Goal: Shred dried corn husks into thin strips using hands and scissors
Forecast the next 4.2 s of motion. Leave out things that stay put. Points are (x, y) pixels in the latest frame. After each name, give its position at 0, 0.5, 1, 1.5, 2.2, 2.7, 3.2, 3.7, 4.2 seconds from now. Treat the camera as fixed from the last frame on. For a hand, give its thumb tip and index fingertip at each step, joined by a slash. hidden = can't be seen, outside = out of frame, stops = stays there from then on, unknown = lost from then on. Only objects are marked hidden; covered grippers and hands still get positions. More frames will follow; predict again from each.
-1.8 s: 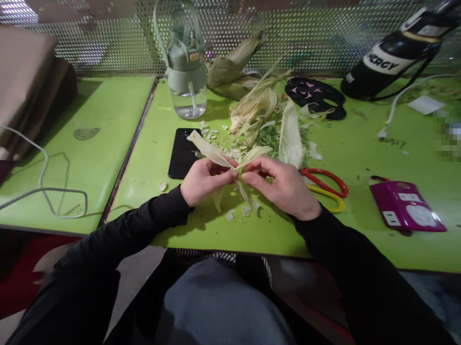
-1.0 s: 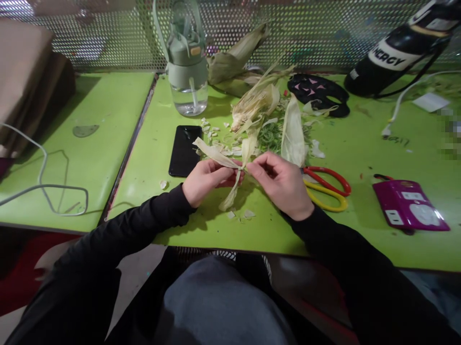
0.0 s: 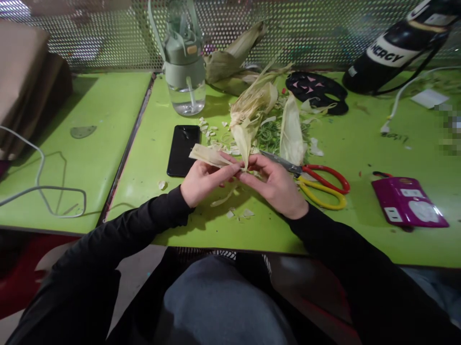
knotted pale corn husk strips: (241, 167) (246, 171) (245, 171) (245, 163) (238, 165) (238, 166) (239, 158) (246, 154) (238, 160)
left hand: (239, 167)/(240, 168) (251, 170)/(238, 174) (248, 167)/(233, 169) (240, 160)/(237, 163) (234, 170)/(233, 161) (228, 170)/(232, 166) (238, 159)/(236, 157) (252, 153)/(243, 155) (247, 162)/(234, 161)
right hand: (235, 174)/(239, 170) (240, 177)/(241, 171) (246, 176)/(250, 172) (249, 161)/(244, 159) (241, 167)/(244, 167) (239, 170)/(242, 169) (241, 164)/(240, 162) (250, 159)/(250, 159) (242, 164)/(243, 167)

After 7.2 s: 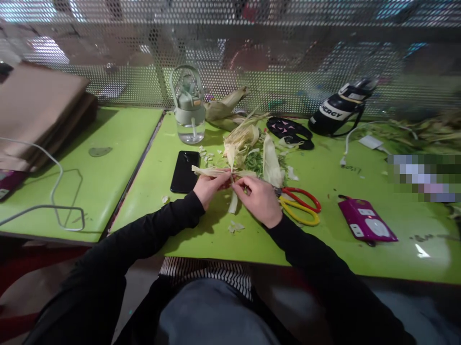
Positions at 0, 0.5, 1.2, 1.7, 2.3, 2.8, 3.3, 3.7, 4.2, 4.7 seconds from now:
left hand: (232, 172)/(231, 171) (238, 176)/(232, 175) (236, 177)/(233, 173) (236, 177)/(233, 175) (239, 175)/(233, 173) (233, 171)/(230, 170) (237, 180)/(234, 177) (240, 182)/(237, 176) (238, 178)/(230, 171) (228, 177)/(225, 171)
right hand: (233, 184)/(235, 189) (229, 189)/(234, 197) (237, 178)/(237, 180) (237, 181)/(239, 188) (233, 187)/(236, 195) (237, 183)/(235, 181) (238, 180)/(239, 180) (242, 173)/(245, 177) (238, 176)/(244, 173) (235, 186)/(232, 183)

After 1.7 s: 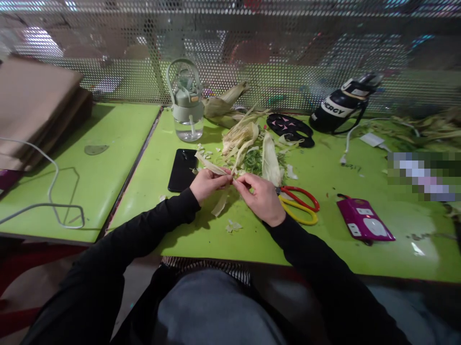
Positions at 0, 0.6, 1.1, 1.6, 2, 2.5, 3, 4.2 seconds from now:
right hand: (235, 180)/(237, 187) (232, 187)/(235, 195) (235, 182)/(233, 180) (236, 179)/(237, 179) (241, 173)/(244, 176) (237, 175)/(242, 172) (234, 186)/(230, 182) (266, 160)/(261, 165)

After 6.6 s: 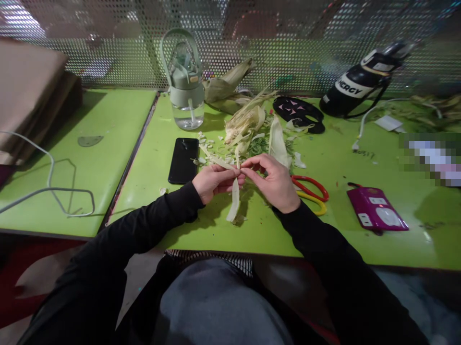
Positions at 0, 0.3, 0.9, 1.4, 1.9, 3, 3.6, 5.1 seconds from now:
left hand: (239, 171)/(242, 171) (232, 162)/(234, 159) (238, 166)/(241, 160) (235, 162)/(239, 158) (238, 163)/(235, 160) (231, 162)/(228, 160) (238, 168)/(232, 162) (244, 173)/(238, 165)
right hand: (244, 169)/(243, 168) (237, 183)/(231, 183) (255, 163)/(254, 163) (249, 172)/(242, 169) (245, 168)/(244, 172) (237, 173)/(239, 173) (237, 178)/(237, 178) (242, 171)/(243, 173)

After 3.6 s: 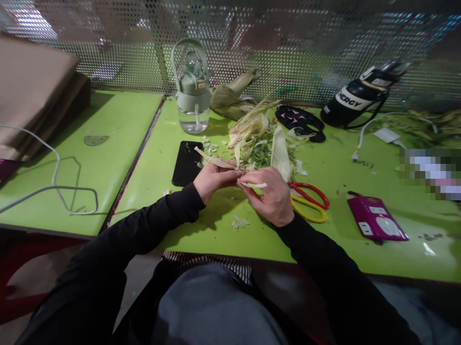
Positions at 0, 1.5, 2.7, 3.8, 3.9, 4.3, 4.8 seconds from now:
left hand: (241, 173)/(236, 167) (247, 178)/(242, 170) (242, 176)/(242, 169) (243, 178)/(244, 173) (242, 179)/(244, 175) (239, 174)/(239, 172) (240, 177)/(240, 175)
right hand: (241, 183)/(241, 182) (246, 176)/(247, 177) (249, 173)/(247, 173) (248, 173)/(243, 170) (247, 174)/(241, 168) (251, 170)/(252, 169) (245, 176)/(246, 174)

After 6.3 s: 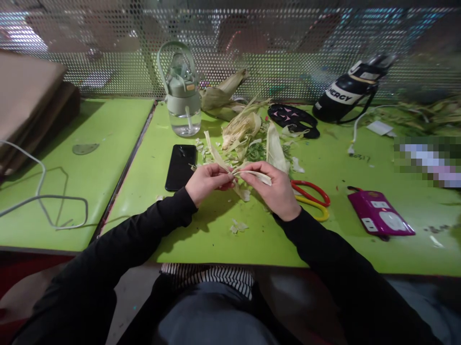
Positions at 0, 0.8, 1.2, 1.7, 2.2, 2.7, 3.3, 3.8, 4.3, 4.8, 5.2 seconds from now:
left hand: (234, 176)/(233, 175) (236, 179)/(238, 176) (239, 178)/(240, 172) (234, 172)/(233, 169) (237, 181)/(238, 176) (240, 181)/(241, 178) (236, 170)/(236, 171) (236, 172)/(236, 175) (231, 190)/(228, 189) (238, 193)/(240, 190) (239, 178)/(238, 190)
right hand: (241, 173)/(242, 172) (242, 174)/(244, 174) (244, 173)/(246, 173) (244, 174)/(242, 174) (241, 178)/(240, 173) (240, 175)/(241, 174) (243, 169)/(237, 170) (243, 170)/(241, 171) (234, 187)/(228, 184) (231, 184)/(235, 178) (239, 175)/(244, 174)

